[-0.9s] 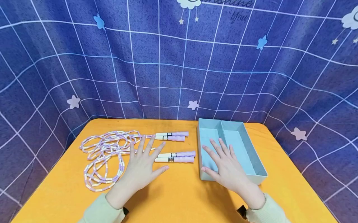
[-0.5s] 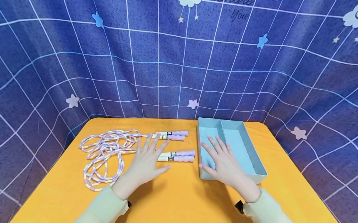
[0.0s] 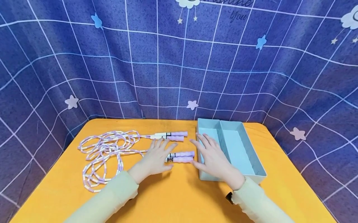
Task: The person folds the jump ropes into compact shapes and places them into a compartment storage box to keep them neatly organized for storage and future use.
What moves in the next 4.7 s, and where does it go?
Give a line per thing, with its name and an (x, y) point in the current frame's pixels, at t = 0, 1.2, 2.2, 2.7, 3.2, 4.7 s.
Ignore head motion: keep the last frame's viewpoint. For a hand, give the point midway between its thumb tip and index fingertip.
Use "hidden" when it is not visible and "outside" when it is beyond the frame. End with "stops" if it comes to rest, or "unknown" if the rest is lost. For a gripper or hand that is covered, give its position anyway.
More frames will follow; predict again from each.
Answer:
purple and white beaded jump rope: (170, 157) (174, 156) (183, 151) (182, 152) (182, 151) (207, 112)
left hand: (171, 155) (169, 158) (175, 151) (174, 151) (175, 151) (156, 160)
right hand: (188, 150) (182, 152) (183, 145) (186, 143) (188, 142) (225, 108)

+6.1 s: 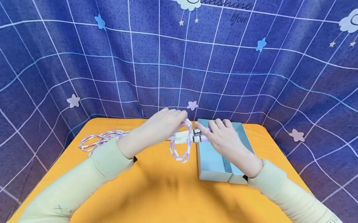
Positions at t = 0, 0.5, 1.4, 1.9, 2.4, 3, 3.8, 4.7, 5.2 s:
purple and white beaded jump rope: (185, 137) (182, 142) (186, 137) (188, 131) (189, 124) (191, 121) (193, 135) (181, 144) (182, 146)
left hand: (180, 124) (183, 117) (167, 118) (163, 131) (170, 147) (181, 158) (186, 128) (176, 112) (169, 105)
right hand: (199, 126) (194, 132) (204, 130) (208, 125) (208, 120) (209, 118) (204, 126) (198, 133) (201, 134)

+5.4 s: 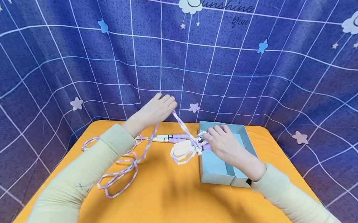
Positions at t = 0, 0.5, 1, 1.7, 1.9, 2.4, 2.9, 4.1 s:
purple and white beaded jump rope: (185, 148) (186, 146) (188, 130) (199, 111) (201, 109) (204, 110) (201, 121) (183, 157)
left hand: (169, 106) (165, 110) (170, 124) (180, 142) (181, 147) (185, 152) (189, 142) (179, 113)
right hand: (204, 137) (206, 137) (205, 128) (215, 115) (218, 114) (223, 112) (217, 120) (197, 144)

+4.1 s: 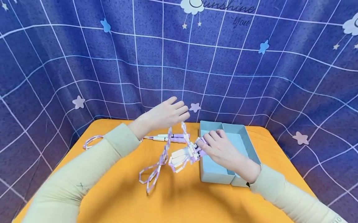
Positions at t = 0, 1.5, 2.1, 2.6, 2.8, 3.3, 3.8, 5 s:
purple and white beaded jump rope: (183, 155) (198, 155) (199, 137) (203, 116) (203, 109) (204, 104) (202, 109) (186, 141)
left hand: (180, 113) (167, 118) (166, 131) (172, 142) (173, 145) (178, 153) (182, 156) (186, 116)
right hand: (198, 143) (209, 142) (213, 132) (216, 118) (217, 113) (221, 108) (219, 110) (198, 134)

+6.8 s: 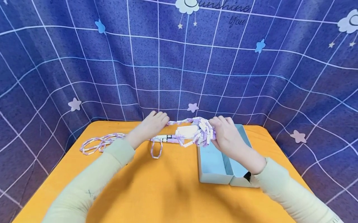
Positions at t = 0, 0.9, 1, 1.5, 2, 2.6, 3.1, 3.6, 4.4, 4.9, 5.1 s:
purple and white beaded jump rope: (196, 132) (200, 114) (202, 113) (204, 111) (202, 115) (198, 131) (184, 144) (185, 150) (189, 153) (191, 143) (192, 137)
left hand: (163, 122) (175, 146) (176, 148) (177, 154) (181, 152) (182, 129) (177, 116) (173, 112) (155, 108) (157, 119) (161, 122)
right hand: (206, 127) (213, 115) (214, 114) (220, 112) (216, 114) (204, 124) (196, 134) (195, 138) (200, 139) (199, 134) (200, 130)

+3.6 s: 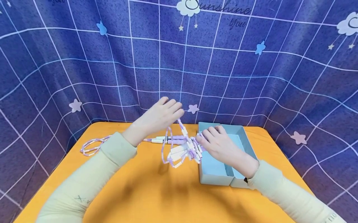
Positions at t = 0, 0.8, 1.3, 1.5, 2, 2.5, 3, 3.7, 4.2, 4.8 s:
purple and white beaded jump rope: (186, 151) (190, 154) (192, 144) (193, 138) (198, 123) (205, 110) (203, 112) (195, 133) (186, 157) (187, 169)
left hand: (174, 113) (156, 109) (157, 120) (162, 123) (170, 136) (177, 146) (186, 156) (191, 151) (183, 125) (180, 123)
right hand: (196, 139) (200, 140) (200, 135) (201, 131) (208, 121) (214, 114) (217, 113) (204, 129) (196, 145) (192, 150)

